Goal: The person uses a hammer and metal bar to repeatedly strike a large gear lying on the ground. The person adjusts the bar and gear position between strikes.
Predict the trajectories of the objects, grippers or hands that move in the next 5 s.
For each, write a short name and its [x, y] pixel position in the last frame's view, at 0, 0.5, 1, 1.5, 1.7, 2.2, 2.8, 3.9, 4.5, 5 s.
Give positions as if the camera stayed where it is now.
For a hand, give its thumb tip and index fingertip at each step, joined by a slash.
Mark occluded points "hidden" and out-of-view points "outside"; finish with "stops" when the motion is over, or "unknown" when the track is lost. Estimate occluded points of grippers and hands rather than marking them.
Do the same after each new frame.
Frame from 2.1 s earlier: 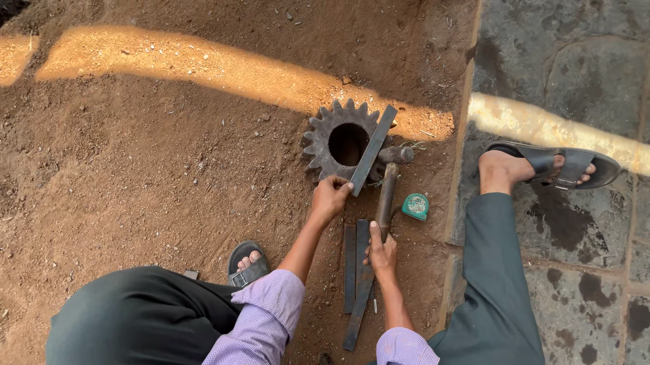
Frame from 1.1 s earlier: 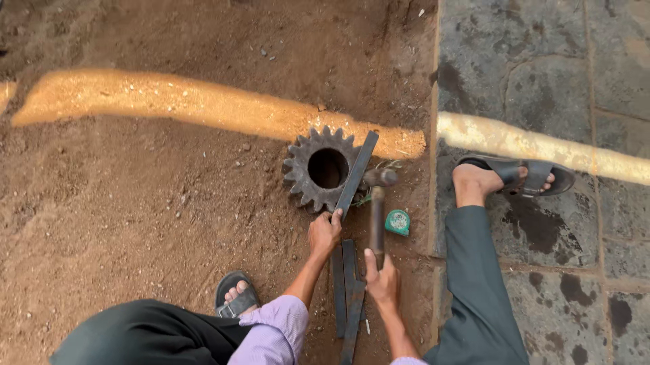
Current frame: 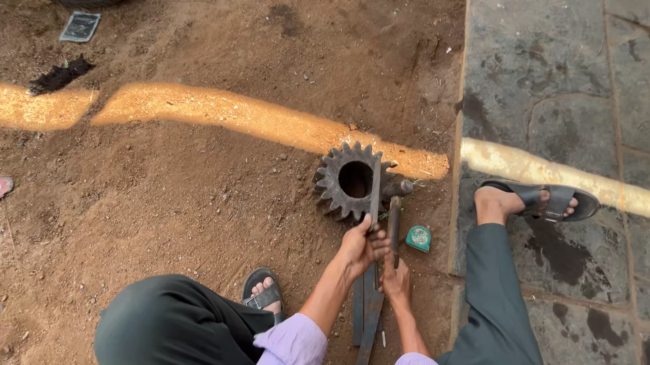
hammer with wooden handle: [394, 223] [393, 254] [392, 251] [390, 245] [392, 224] [391, 219] [390, 206] [390, 217] stops
flat dark steel bar: [376, 193] [384, 185] [387, 184] [388, 188] [376, 193] [358, 198] [359, 190] [350, 198] [350, 200] [351, 204]
left hand: [365, 216]/[376, 230] [384, 199]/[395, 210] [382, 196]/[396, 213] [374, 190]/[394, 218] [373, 206]/[364, 217] [346, 228]/[333, 225] [342, 220]/[335, 224] [339, 208]/[335, 222] [343, 218]/[343, 226] [344, 226]/[346, 231]
right hand: [387, 252]/[384, 265] [385, 252]/[383, 269] [384, 253]/[380, 268] [384, 253]/[381, 268] [383, 253]/[380, 265] [385, 251]/[381, 268] [387, 237]/[386, 246] [383, 248]/[384, 263] stops

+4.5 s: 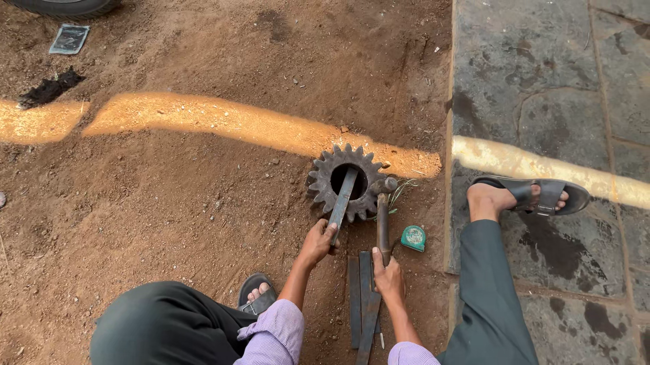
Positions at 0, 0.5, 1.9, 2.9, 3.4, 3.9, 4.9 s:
hammer with wooden handle: [383, 219] [381, 220] [381, 230] [390, 206] [381, 208] [388, 214] [392, 227]
flat dark steel bar: [342, 203] [344, 206] [374, 182] [355, 190] [354, 204] [349, 250] [339, 344]
left hand: [335, 221]/[336, 229] [337, 229]/[339, 234] [338, 187]/[373, 200] [341, 228]/[336, 228] [341, 237]/[339, 232] [350, 318]/[346, 315] [193, 346]/[182, 343]
right hand: [376, 249]/[377, 267] [375, 250]/[374, 267] [372, 250]/[371, 267] [384, 240]/[380, 254] [386, 234]/[396, 237] [383, 249]/[386, 263] [379, 268]/[384, 265]

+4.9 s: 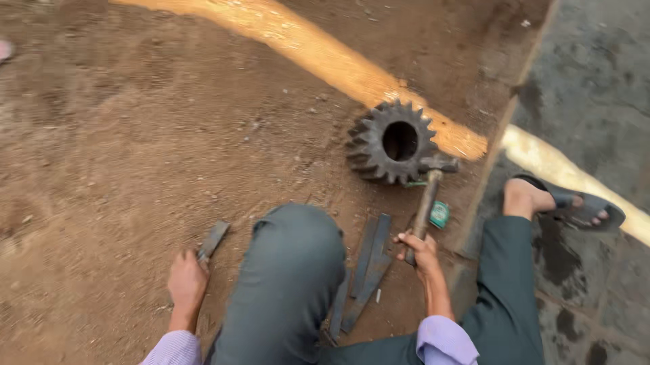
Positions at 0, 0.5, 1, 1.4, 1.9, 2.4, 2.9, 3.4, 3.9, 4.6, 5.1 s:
hammer with wooden handle: [428, 201] [426, 205] [408, 195] [400, 191] [400, 191] [398, 193] [405, 190] [411, 189] [576, 241] [555, 255] [649, 298]
flat grey steel bar: [207, 250] [208, 247] [255, 209] [303, 169] [385, 101] [395, 162] [371, 163] [408, 154] [429, 159] [434, 164] [426, 156]
left hand: [204, 257]/[194, 252] [209, 261]/[194, 256] [208, 240]/[201, 236] [226, 204]/[216, 195] [365, 131]/[358, 124] [379, 185]/[375, 183] [347, 175]/[344, 162] [413, 157]/[407, 149] [424, 164]/[423, 160] [422, 171]/[422, 166] [421, 160]/[420, 155]
right hand: [403, 235]/[407, 233] [399, 241]/[405, 234] [389, 242]/[397, 230] [381, 237]/[394, 227] [381, 236]/[394, 226] [375, 235]/[383, 233] [386, 222]/[394, 222] [390, 218]/[396, 225] [526, 283]/[492, 264] [529, 305]/[487, 291] [565, 353]/[517, 308]

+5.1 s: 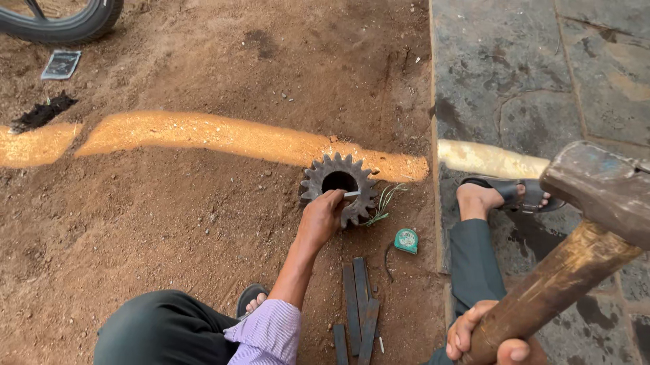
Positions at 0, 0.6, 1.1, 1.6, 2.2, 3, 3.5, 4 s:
hammer with wooden handle: [564, 264] [438, 233] [383, 237] [362, 250] [397, 216] [369, 223] [350, 236] [357, 233]
flat grey steel bar: [349, 198] [346, 199] [353, 209] [332, 245] [327, 238] stops
left hand: [346, 202]/[344, 198] [342, 204]/[341, 199] [347, 214]/[350, 206] [322, 243]/[323, 230] [327, 232]/[332, 260] [338, 243]/[322, 256] [335, 243]/[321, 254] [334, 240]/[321, 250]
right hand: [515, 347]/[468, 315] [426, 285]/[412, 289] [397, 282]/[393, 296] [371, 265]/[363, 285] [400, 250]/[385, 259] [369, 259]/[367, 268] [357, 265]/[358, 267] [357, 259]/[356, 273]

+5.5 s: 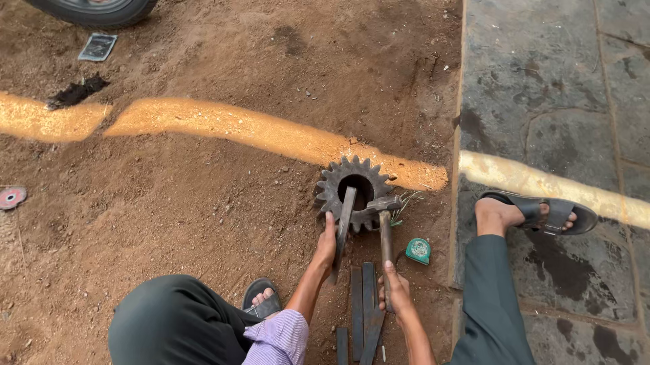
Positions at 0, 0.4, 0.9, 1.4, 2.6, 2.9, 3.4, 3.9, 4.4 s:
hammer with wooden handle: [386, 241] [386, 242] [393, 230] [370, 234] [367, 236] [377, 240] [388, 246] [388, 246] [387, 255]
flat grey steel bar: [343, 231] [333, 231] [340, 248] [340, 249] [343, 248] [344, 248] [367, 222] [369, 217] [384, 200]
left hand: [328, 213]/[349, 231] [338, 218]/[339, 205] [343, 235]/[346, 245] [343, 241]/[347, 255] [343, 241]/[347, 251] [343, 242]/[347, 251] [366, 227]/[367, 238] [360, 230]/[365, 244] [362, 198]/[388, 218]
right hand: [389, 264]/[381, 284] [390, 263]/[379, 282] [395, 268]/[384, 281] [377, 271]/[374, 288] [375, 268]/[374, 284] [381, 278]/[380, 295] stops

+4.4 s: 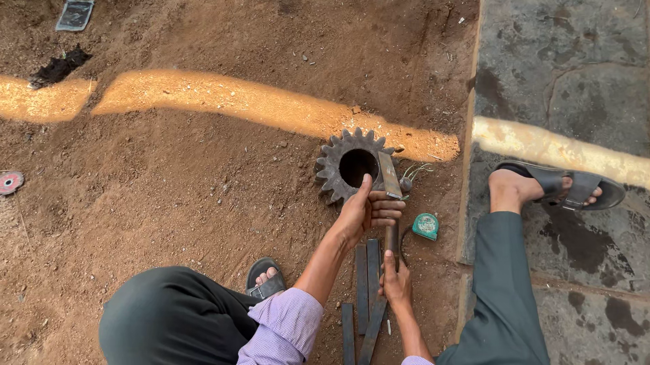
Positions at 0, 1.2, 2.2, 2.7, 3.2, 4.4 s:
hammer with wooden handle: [393, 231] [394, 235] [474, 207] [420, 211] [392, 220] [396, 241]
flat grey steel bar: [389, 176] [384, 171] [379, 181] [379, 183] [367, 202] [390, 173]
left hand: [365, 175]/[393, 195] [382, 187]/[393, 195] [372, 205]/[373, 221] [367, 203]/[368, 219] [360, 214]/[361, 228] [386, 192]/[400, 202]
right hand: [389, 253]/[383, 269] [388, 254]/[383, 271] [448, 257]/[435, 253] [408, 249]/[399, 262] [397, 247]/[399, 256] [388, 246]/[382, 261]

